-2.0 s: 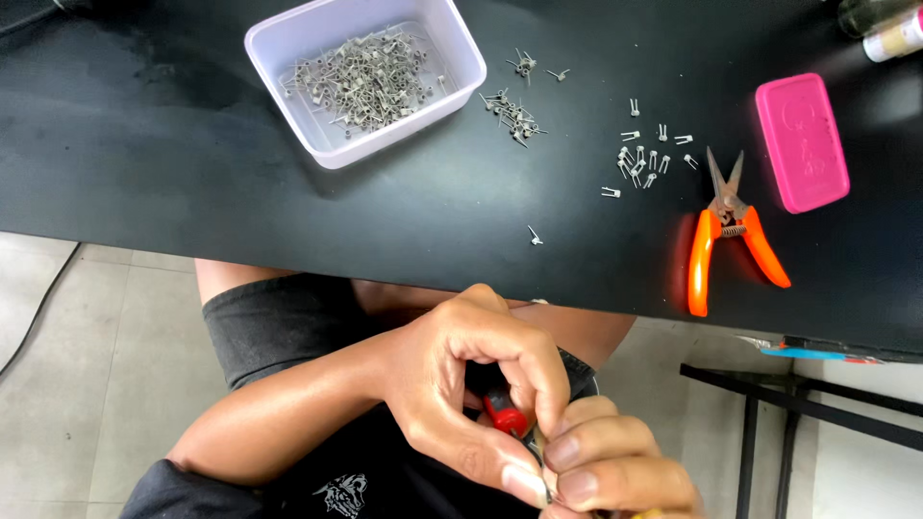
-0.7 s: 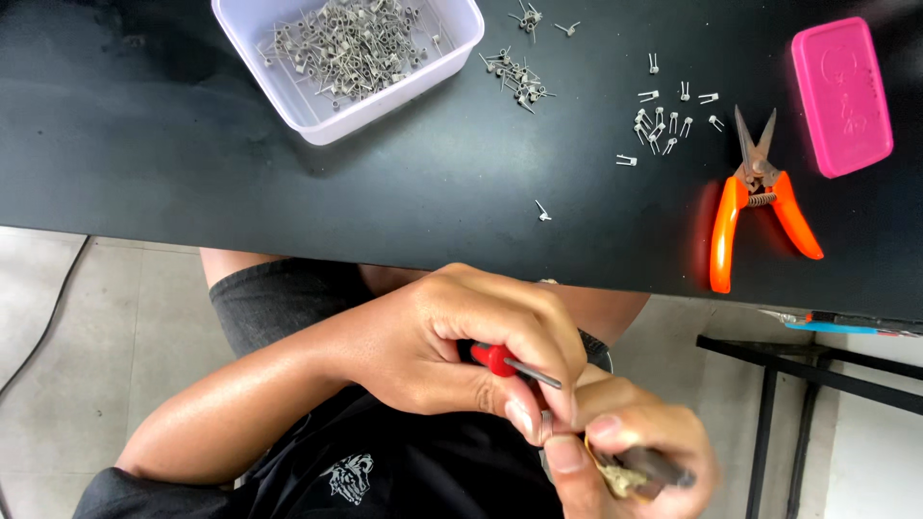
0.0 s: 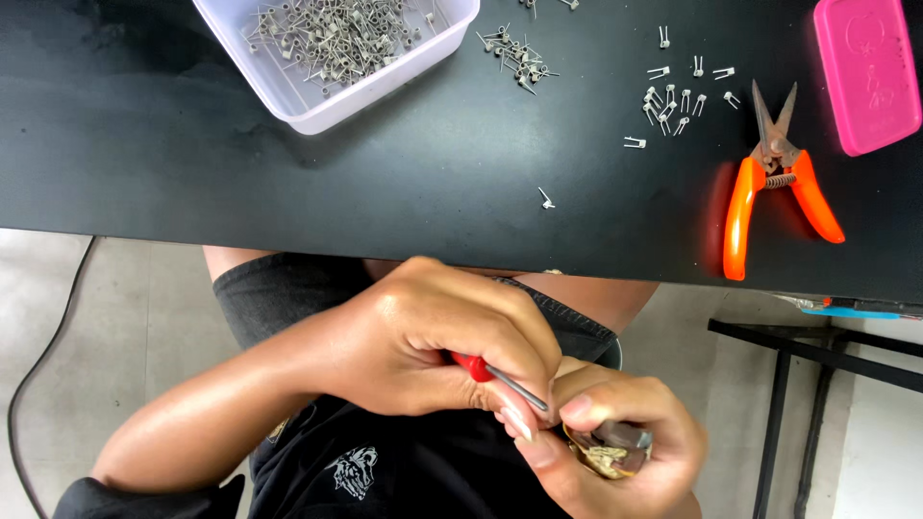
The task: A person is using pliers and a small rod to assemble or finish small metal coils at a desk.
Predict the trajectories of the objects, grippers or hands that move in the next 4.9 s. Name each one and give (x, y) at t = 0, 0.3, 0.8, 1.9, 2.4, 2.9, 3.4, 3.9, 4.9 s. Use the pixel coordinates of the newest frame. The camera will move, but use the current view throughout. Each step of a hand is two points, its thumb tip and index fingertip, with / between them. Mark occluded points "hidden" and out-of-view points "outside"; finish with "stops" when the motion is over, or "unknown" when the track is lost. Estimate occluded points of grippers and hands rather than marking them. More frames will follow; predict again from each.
small rod with red and black handle: (480, 368) (466, 363) (481, 231) (402, 292) (405, 292) (441, 302) (500, 293) (473, 321) (531, 256)
pliers with yellowish handles: (611, 445) (601, 439) (523, 362) (535, 362) (535, 362) (535, 362) (535, 362) (535, 362) (576, 332)
small metal coil: (547, 202) (547, 202) (547, 202) (547, 202) (547, 202) (548, 200) (567, 294) (543, 317) (531, 264)
left hand: (521, 414)/(545, 404) (513, 414)/(543, 399) (462, 218)/(487, 227) (451, 269)/(460, 241) (453, 271)/(463, 240) (486, 276)/(502, 253) (509, 298)/(511, 287) (529, 309)/(516, 292) (513, 257)/(522, 251)
right hand: (520, 430)/(575, 418) (534, 480)/(574, 404) (503, 370)/(525, 327) (533, 232)/(516, 215) (558, 197)/(537, 216) (559, 196)/(557, 194) (559, 301)/(580, 294) (536, 337)/(568, 306) (588, 358)/(606, 331)

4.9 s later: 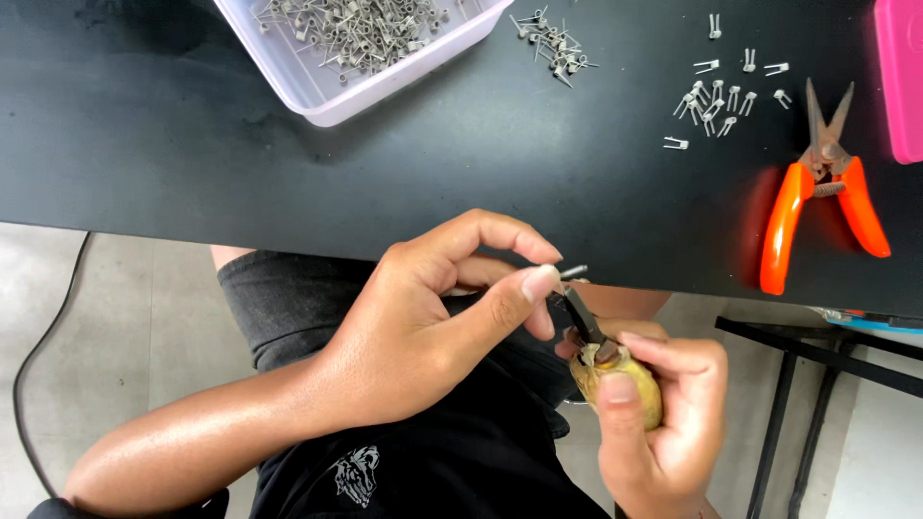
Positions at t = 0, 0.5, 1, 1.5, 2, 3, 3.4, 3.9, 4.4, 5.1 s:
small rod with red and black handle: (562, 275) (552, 262) (493, 266) (548, 278) (547, 268) (547, 276) (552, 262) (556, 265) (540, 271) (494, 316)
pliers with yellowish handles: (603, 353) (587, 343) (574, 344) (582, 351) (578, 346) (580, 362) (586, 361) (588, 362) (585, 365) (601, 380)
small metal coil: (560, 281) (552, 269) (550, 279) (548, 288) (544, 280) (547, 288) (550, 268) (555, 272) (537, 276) (559, 318)
left hand: (543, 278)/(551, 268) (529, 270)/(537, 273) (511, 271)/(546, 242) (521, 292)/(537, 295) (512, 277)/(545, 280) (513, 288)/(543, 288) (541, 270)/(541, 249) (541, 272)/(535, 252) (513, 280)/(525, 264) (544, 356)/(551, 286)
right hand: (615, 383)/(633, 351) (592, 364)/(619, 355) (570, 363)/(599, 361) (595, 373)/(623, 357) (579, 367)/(606, 361) (586, 383)/(613, 369) (586, 382)/(621, 380) (588, 383)/(623, 381) (580, 383)/(619, 388) (601, 404)/(638, 390)

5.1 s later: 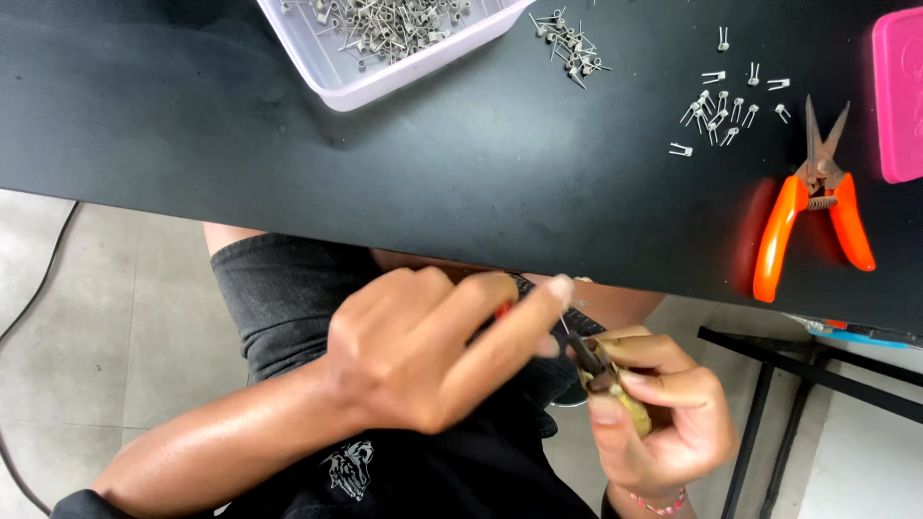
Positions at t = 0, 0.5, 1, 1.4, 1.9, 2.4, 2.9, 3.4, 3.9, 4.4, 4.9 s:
small rod with red and black handle: (505, 308) (579, 302) (519, 310) (518, 302) (568, 291) (568, 291) (511, 306) (570, 306) (574, 368) (525, 396) (530, 398)
pliers with yellowish handles: (600, 378) (604, 366) (596, 352) (601, 363) (601, 357) (595, 365) (602, 390) (596, 388) (615, 405) (556, 421) (564, 414)
small metal coil: (564, 314) (572, 306) (561, 289) (574, 303) (574, 294) (562, 294) (569, 312) (563, 309) (564, 372) (551, 378) (538, 385)
left hand: (553, 349)/(561, 281) (558, 333)/(557, 312) (524, 285)/(566, 303) (567, 319)/(570, 277) (550, 299)/(551, 248) (525, 298)/(562, 287) (555, 301)/(556, 302) (514, 301)/(536, 312) (550, 394)/(542, 362) (519, 406)/(514, 392) (508, 353)/(512, 383)
right hand: (599, 402)/(634, 389) (605, 387)/(637, 375) (597, 372)/(626, 366) (603, 384)/(633, 378) (601, 382)/(636, 373) (595, 380)/(627, 380) (603, 412)/(634, 405) (602, 404)/(633, 404) (642, 424)/(647, 400) (586, 429)/(540, 377) (582, 427)/(569, 380)

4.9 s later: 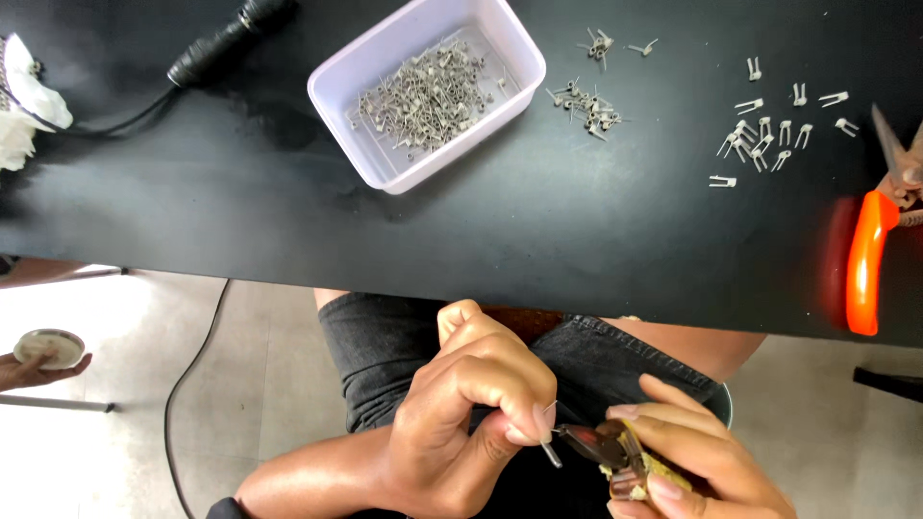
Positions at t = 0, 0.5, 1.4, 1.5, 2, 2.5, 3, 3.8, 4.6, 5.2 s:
small rod with red and black handle: (545, 441) (522, 407) (522, 373) (525, 369) (541, 366) (542, 370) (537, 375) (520, 460) (505, 434) (520, 432)
pliers with yellowish handles: (623, 464) (643, 463) (645, 451) (644, 450) (646, 448) (650, 449) (648, 459) outside outside outside
small metal coil: (552, 430) hidden hidden hidden hidden (593, 378) (569, 430) outside (555, 495) (558, 477)
left hand: (524, 399)/(530, 427) (536, 422)/(549, 426) (557, 384)/(566, 390) (560, 379)/(562, 388) (576, 376)/(574, 383) (575, 373)/(576, 380) (573, 378)/(572, 394) outside/(537, 476) (546, 494)/(566, 484) (550, 490)/(586, 482)
right hand: (643, 479)/(627, 429) (661, 494)/(658, 464) (652, 476)/(675, 460) (651, 472)/(678, 461) (647, 471)/(677, 461) (649, 478)/(687, 461) (673, 466)/(690, 453) outside outside (596, 507)/(627, 497)

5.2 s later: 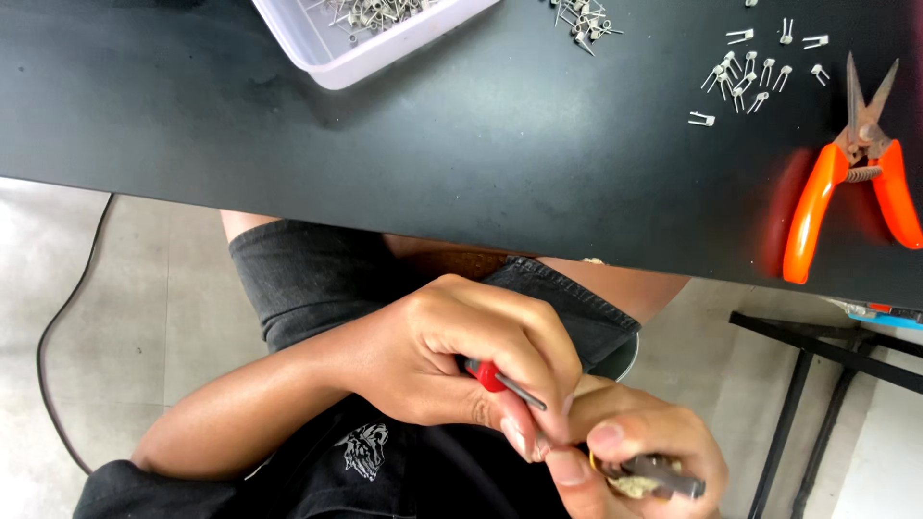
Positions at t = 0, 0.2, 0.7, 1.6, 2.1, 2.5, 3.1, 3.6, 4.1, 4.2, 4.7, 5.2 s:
small rod with red and black handle: (490, 376) (487, 369) (475, 378) (445, 317) (473, 322) (478, 318) (477, 334) (469, 336) (478, 345) (477, 349) (475, 351) (507, 321)
pliers with yellowish handles: (637, 477) (636, 460) (639, 418) (537, 353) stops
small metal coil: (544, 428) (544, 421) (538, 306) (533, 186) (533, 186) (619, 110) hidden hidden hidden hidden hidden hidden
small bunch of metal coils: hidden hidden hidden outside outside outside outside outside (578, 126) (563, 151) stops
small metal coil: hidden hidden hidden hidden hidden hidden hidden hidden hidden hidden (526, 167) (547, 316)
left hand: (527, 439)/(562, 428) (515, 434)/(568, 405) (523, 449)/(538, 424) (502, 332)/(524, 317) (502, 334)/(513, 326) (506, 329)/(520, 323) (508, 354)/(516, 341) (495, 357)/(505, 345) (504, 367)/(517, 353) (502, 369)/(515, 355) (501, 374)/(514, 354) (486, 320)/(502, 319)
right hand: (563, 449)/(601, 439) (565, 446)/(605, 427) (590, 431)/(601, 393) (550, 364)/(547, 339) (559, 240)/(547, 219) (627, 172)/(619, 142) outside outside (615, 130)/(579, 107) (692, 117)/(634, 108) (544, 165)/(547, 175) (574, 329)/(561, 318)

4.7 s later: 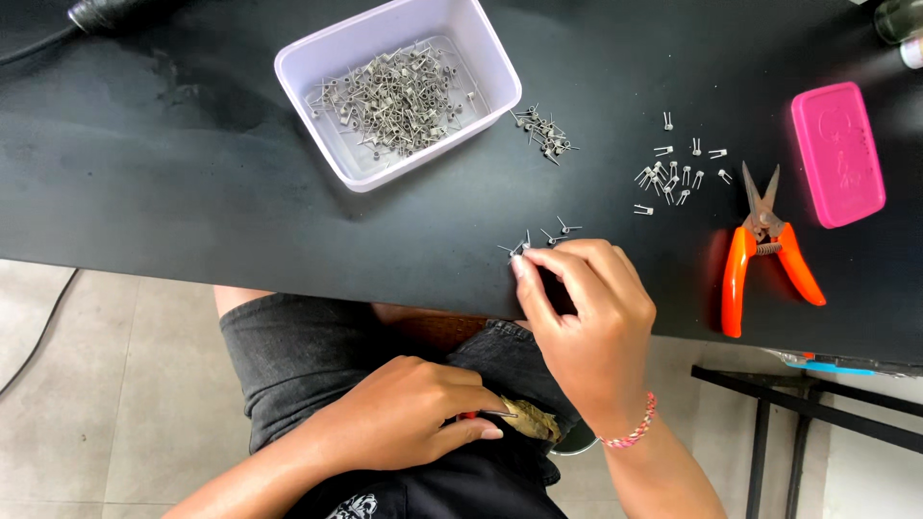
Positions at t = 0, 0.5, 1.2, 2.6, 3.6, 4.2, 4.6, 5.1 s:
small rod with red and black handle: (470, 414) (510, 381) (511, 411) (544, 332) (539, 333) (537, 332) (531, 334) (529, 332)
pliers with yellowish handles: (522, 418) (522, 418) (522, 418) (588, 403) (567, 401) stops
small metal coil: (512, 254) (537, 377) (570, 410) (542, 338) (534, 340) stops
left hand: (496, 434)/(505, 414) (494, 380)/(504, 380) (529, 420)/(539, 408) (528, 343)/(536, 338) (519, 341)/(526, 342) (517, 339)/(521, 343) (508, 338)/(525, 357) (504, 343)/(533, 335)
right hand: (526, 252)/(529, 260) (561, 386)/(548, 378) (563, 416)/(614, 428) (612, 422)/(622, 409) (575, 422)/(600, 414) (567, 425)/(594, 420) (586, 411)/(595, 401) (569, 423)/(588, 410)

